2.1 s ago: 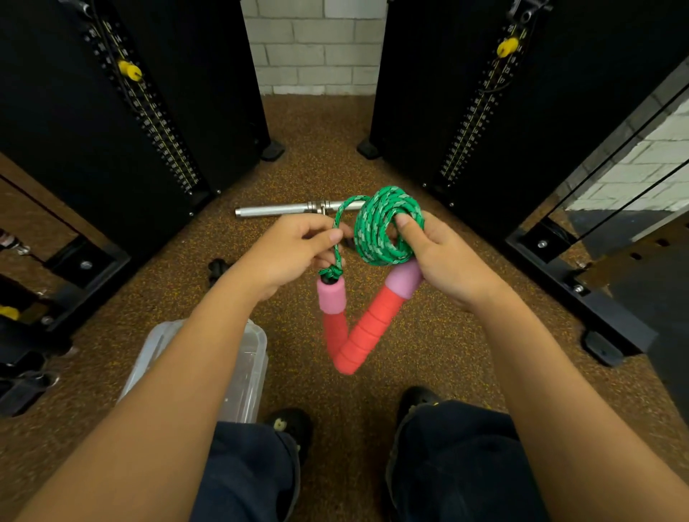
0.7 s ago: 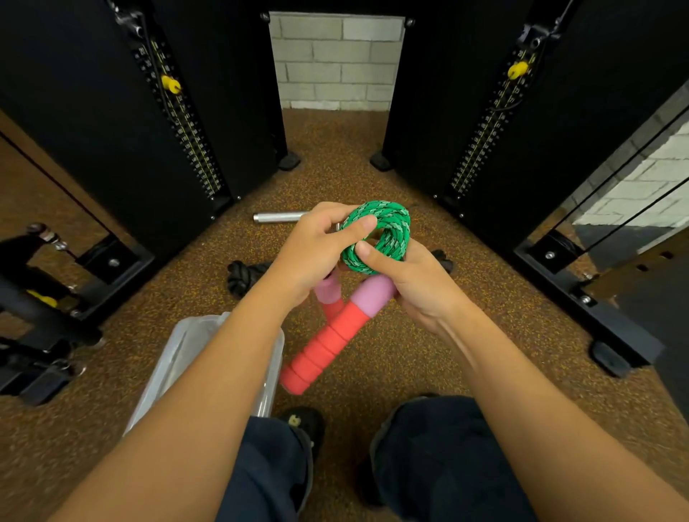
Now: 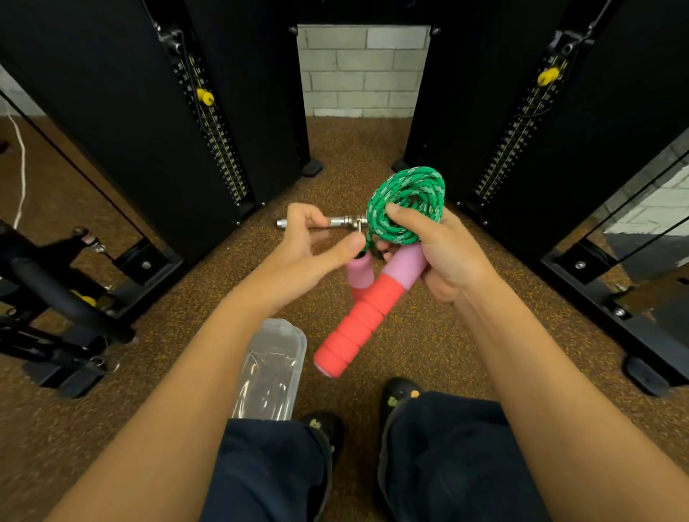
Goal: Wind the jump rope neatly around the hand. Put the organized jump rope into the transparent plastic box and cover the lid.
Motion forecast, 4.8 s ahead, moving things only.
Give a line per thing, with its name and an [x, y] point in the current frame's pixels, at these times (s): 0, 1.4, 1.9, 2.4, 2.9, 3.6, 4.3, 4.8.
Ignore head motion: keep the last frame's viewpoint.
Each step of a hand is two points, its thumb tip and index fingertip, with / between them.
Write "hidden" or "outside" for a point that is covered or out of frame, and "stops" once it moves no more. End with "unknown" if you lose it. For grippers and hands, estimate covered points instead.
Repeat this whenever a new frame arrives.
green jump rope with red and pink handles: [390, 264] [314, 287] [210, 340] [198, 390] [239, 406] [258, 395] [259, 384] [244, 389]
left hand: [370, 236]/[336, 224] [307, 322]/[291, 284] [242, 373]/[239, 358] [215, 399]/[217, 392] [248, 415]/[248, 414] [254, 390]/[243, 389] [240, 417]/[234, 389] [224, 378]/[229, 379]
right hand: [381, 209]/[379, 204] [293, 230]/[293, 218] [196, 276]/[187, 272] [206, 327]/[202, 324] [236, 373]/[242, 363] [255, 363]/[274, 355] [272, 395]/[285, 376] [248, 361]/[268, 353]

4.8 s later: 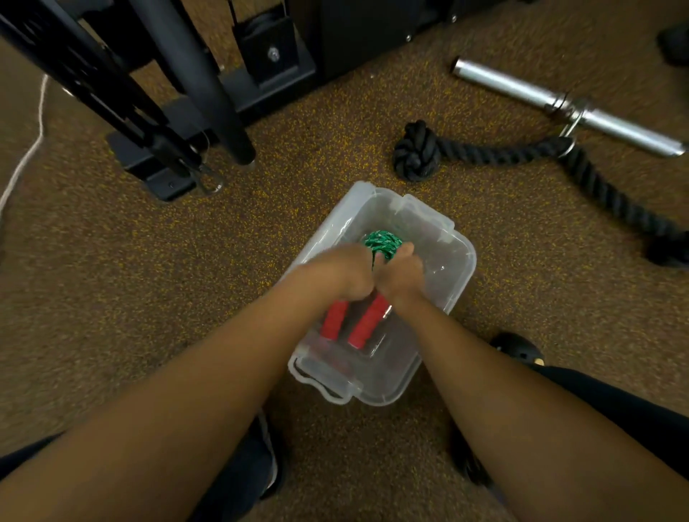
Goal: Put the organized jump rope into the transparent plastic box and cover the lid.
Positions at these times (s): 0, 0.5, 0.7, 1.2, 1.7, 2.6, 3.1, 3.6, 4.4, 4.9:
green jump rope with red and pink handles: [368, 285] [372, 293] [372, 293] [372, 293] [372, 293] [372, 293] [372, 293] [385, 299] [383, 305] [384, 305]
transparent plastic lid with white handle: [321, 245] [321, 245] [308, 256] [326, 263] [389, 311] [380, 305] [375, 304] [388, 306] stops
left hand: [366, 271]/[364, 271] [280, 229]/[285, 208] [289, 241]/[292, 221] [251, 237]/[249, 225] [315, 288]/[310, 272] [322, 279]/[309, 271] [318, 319]/[294, 334] [320, 298]/[309, 312] [305, 285]/[284, 284] [305, 283]/[284, 273]
right hand: [381, 253]/[402, 252] [309, 207]/[336, 230] [314, 230]/[317, 243] [381, 234]/[382, 226] [468, 294]/[465, 276] [437, 296]/[442, 309] [431, 222]/[472, 208] [464, 254]/[484, 259] [450, 303]/[441, 300] [464, 294]/[487, 297]

